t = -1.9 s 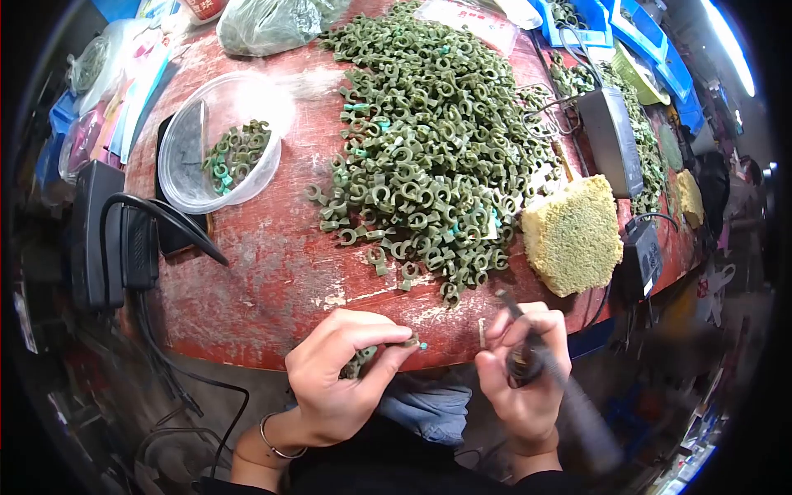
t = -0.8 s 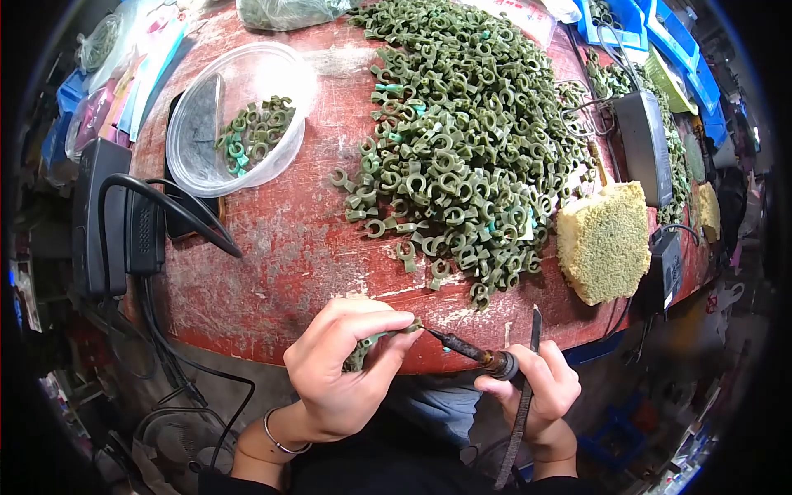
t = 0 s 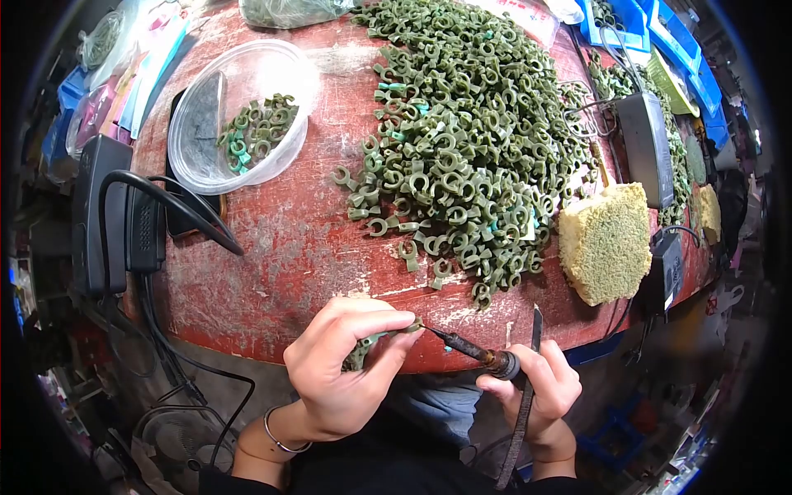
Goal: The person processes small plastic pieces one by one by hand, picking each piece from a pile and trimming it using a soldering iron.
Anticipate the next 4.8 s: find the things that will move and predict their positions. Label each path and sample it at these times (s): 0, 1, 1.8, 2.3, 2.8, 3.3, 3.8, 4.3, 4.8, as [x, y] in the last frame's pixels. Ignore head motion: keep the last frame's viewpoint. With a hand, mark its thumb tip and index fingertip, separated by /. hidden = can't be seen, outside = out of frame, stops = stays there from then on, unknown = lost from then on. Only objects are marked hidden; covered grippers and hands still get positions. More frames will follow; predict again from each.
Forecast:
soldering iron: [489, 359] [514, 358] [492, 371] [490, 368] [491, 370] [490, 369] [546, 359] [557, 350] [552, 358]
flat metal file blade: [526, 394] [543, 395] [526, 399] [525, 396] [525, 396] [525, 395] [563, 390] [579, 390] [577, 399]
handful of green plastic ring pieces: hidden [369, 345] [352, 342] [351, 341] [351, 341] [351, 342] [346, 326] [438, 322] [420, 305]
right hand: [473, 378]/[513, 349] [485, 381]/[524, 348] [469, 387]/[507, 354] [467, 386]/[506, 353] [469, 386]/[505, 353] [468, 386]/[505, 351] [509, 382]/[532, 349] [532, 379]/[545, 349] [524, 390]/[540, 358]

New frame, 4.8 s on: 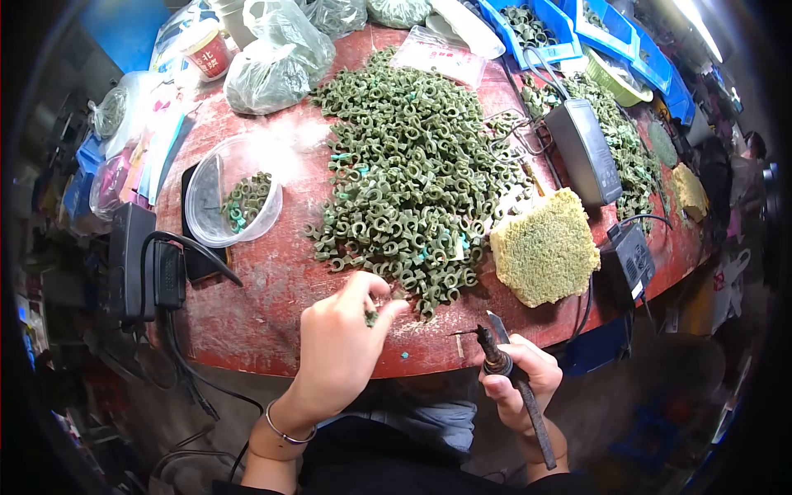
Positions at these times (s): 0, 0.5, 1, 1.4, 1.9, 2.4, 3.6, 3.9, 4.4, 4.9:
soldering iron: [493, 354] [549, 378] [516, 389] [521, 389] [448, 347] [443, 362] [451, 366] [459, 362] [470, 354] [481, 345]
flat metal file blade: [526, 390] [528, 372] [502, 371] [507, 369] [474, 382] [474, 391] [481, 392] [486, 389] [499, 384] [529, 372]
handful of green plastic ring pieces: [370, 317] [368, 371] [352, 380] [353, 379] [333, 360] [331, 350] [314, 345] [303, 335] [335, 299] [349, 355]
left hand: [394, 307]/[380, 298] [411, 364]/[415, 352] [397, 375]/[402, 364] [397, 373]/[403, 361] [366, 342]/[363, 322] [358, 335]/[350, 316] [346, 331]/[349, 329] [323, 316]/[343, 327] [364, 288]/[344, 289] [392, 348]/[391, 334]
right hand: [468, 383]/[483, 355] [466, 405]/[456, 361] [444, 381]/[429, 363] [448, 375]/[456, 361] [431, 372]/[459, 337] [426, 382]/[459, 349] [431, 387]/[461, 353] [437, 382]/[463, 352] [451, 377]/[470, 350] [458, 380]/[455, 343]

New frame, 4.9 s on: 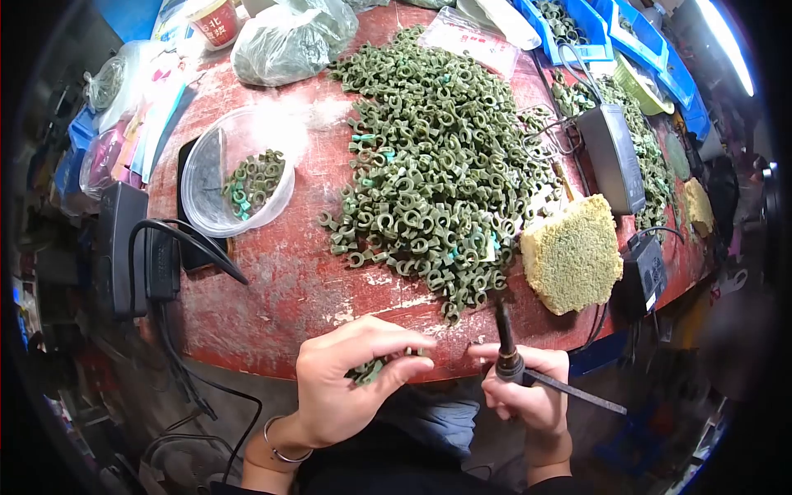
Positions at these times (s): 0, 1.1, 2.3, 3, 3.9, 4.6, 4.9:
soldering iron: [507, 354] [589, 397] [586, 421] [586, 429] [584, 426] [592, 403] [527, 359]
flat metal file blade: [554, 384] [557, 383] [570, 402] [574, 407] [575, 401] [570, 383] [541, 389]
handful of green plastic ring pieces: [374, 368] [386, 403] [394, 408] [401, 409] [398, 415] [398, 413] [372, 406]
left hand: [422, 360]/[421, 345] [440, 393]/[444, 376] [454, 405]/[456, 388] [463, 409]/[466, 392] [456, 405]/[469, 383] [449, 400]/[447, 376] [420, 402]/[429, 388]
right hand: [483, 390]/[480, 351] [515, 399]/[511, 378] [502, 408]/[496, 389] [512, 411]/[506, 391] [502, 406]/[498, 385] [520, 387]/[533, 367] [494, 389]/[531, 350]

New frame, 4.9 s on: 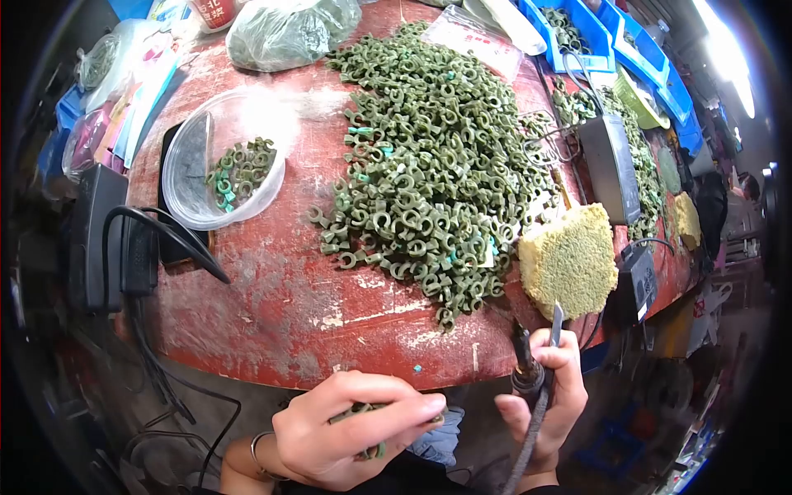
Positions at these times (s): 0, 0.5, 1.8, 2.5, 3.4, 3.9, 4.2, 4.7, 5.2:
soldering iron: [527, 369] [477, 386] [524, 384] [574, 420] [576, 436] [589, 436] [583, 442] [563, 458] [586, 440]
flat metal file blade: [542, 398] [513, 398] [520, 410] [545, 414] [555, 422] [556, 418] [553, 422] [547, 435] [553, 423]
handful of green plastic ring pieces: [369, 421] [354, 384] [376, 404] [394, 398] [399, 400] [397, 400] [397, 400] [387, 408] [386, 409]
left hand: [419, 415]/[432, 402] [393, 360]/[393, 335] [440, 410]/[427, 387] [439, 400]/[448, 377] [450, 401]/[451, 394] [446, 399]/[451, 394] [445, 399]/[455, 395] [436, 407]/[441, 377] [437, 416]/[439, 392]
right hand: [495, 400]/[530, 359] [454, 408]/[490, 375] [460, 396]/[448, 392] [509, 420]/[493, 393] [500, 415]/[486, 396] [511, 419]/[508, 397] [503, 422]/[500, 400] [480, 426]/[484, 403] [510, 427]/[501, 404]

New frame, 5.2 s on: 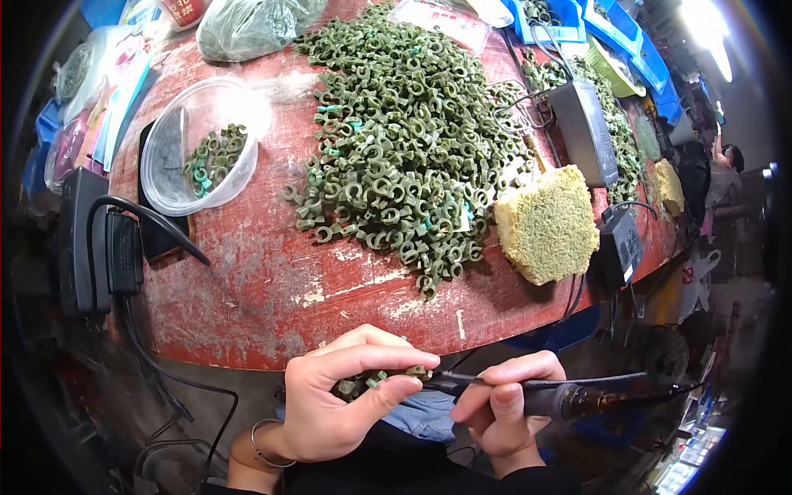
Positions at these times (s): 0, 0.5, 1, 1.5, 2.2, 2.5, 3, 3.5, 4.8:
soldering iron: [582, 400] [581, 404] [577, 392] [538, 379] [585, 348] [516, 351] [450, 350] [443, 350] [469, 352]
flat metal file blade: [544, 384] [542, 387] [544, 377] [520, 323] [548, 340] [530, 352] [486, 373] [482, 373] [500, 375]
handful of green plastic ring pieces: [371, 380] [370, 391] [367, 385] [364, 400] [356, 395] [346, 379] [325, 343] [324, 342] [318, 347]
left hand: [424, 383]/[424, 359] [418, 397]/[433, 374] [422, 395]/[430, 367] [422, 393]/[420, 348] [412, 384]/[411, 367] [395, 365]/[393, 347] [358, 330]/[353, 306] [358, 329]/[352, 304] [350, 328]/[362, 309]
right hand: [501, 390]/[488, 367] [501, 398]/[487, 372] [506, 385]/[493, 366] [433, 387]/[434, 361] [536, 341]/[516, 335] [477, 365]/[511, 327] [430, 376]/[467, 340] [429, 371]/[465, 337] [441, 375]/[476, 342]

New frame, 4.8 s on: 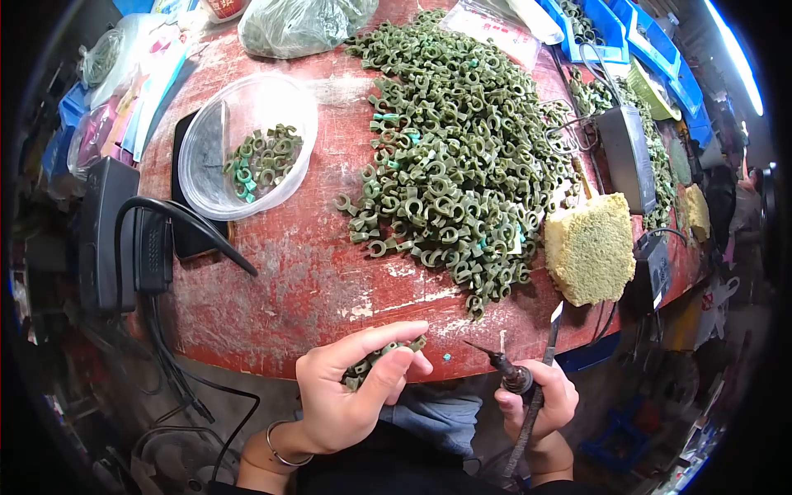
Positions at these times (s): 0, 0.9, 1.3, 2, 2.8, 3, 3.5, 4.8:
soldering iron: [510, 372] [480, 371] [507, 377] [584, 438] [604, 372] [602, 366] [599, 355] [611, 421]
flat metal file blade: [537, 396] [517, 394] [530, 396] [551, 428] [603, 381] [606, 376] [607, 365] [600, 404]
handful of green plastic ring pieces: [368, 365] [367, 364] [375, 360] [398, 414] [435, 406] [417, 352] hidden [438, 410]
left hand: [404, 348]/[414, 329] [407, 350]/[407, 324] [411, 357]/[415, 327] [443, 424]/[447, 387] [493, 409]/[491, 411] [476, 344]/[467, 364] [474, 329]/[494, 297] [485, 405]/[501, 386]
right hand: [481, 394]/[517, 363] [463, 389]/[500, 360] [478, 403]/[500, 374] [539, 449]/[509, 401] [567, 370]/[559, 349] [561, 364]/[556, 346] [560, 357]/[556, 340] [559, 418]/[548, 397]

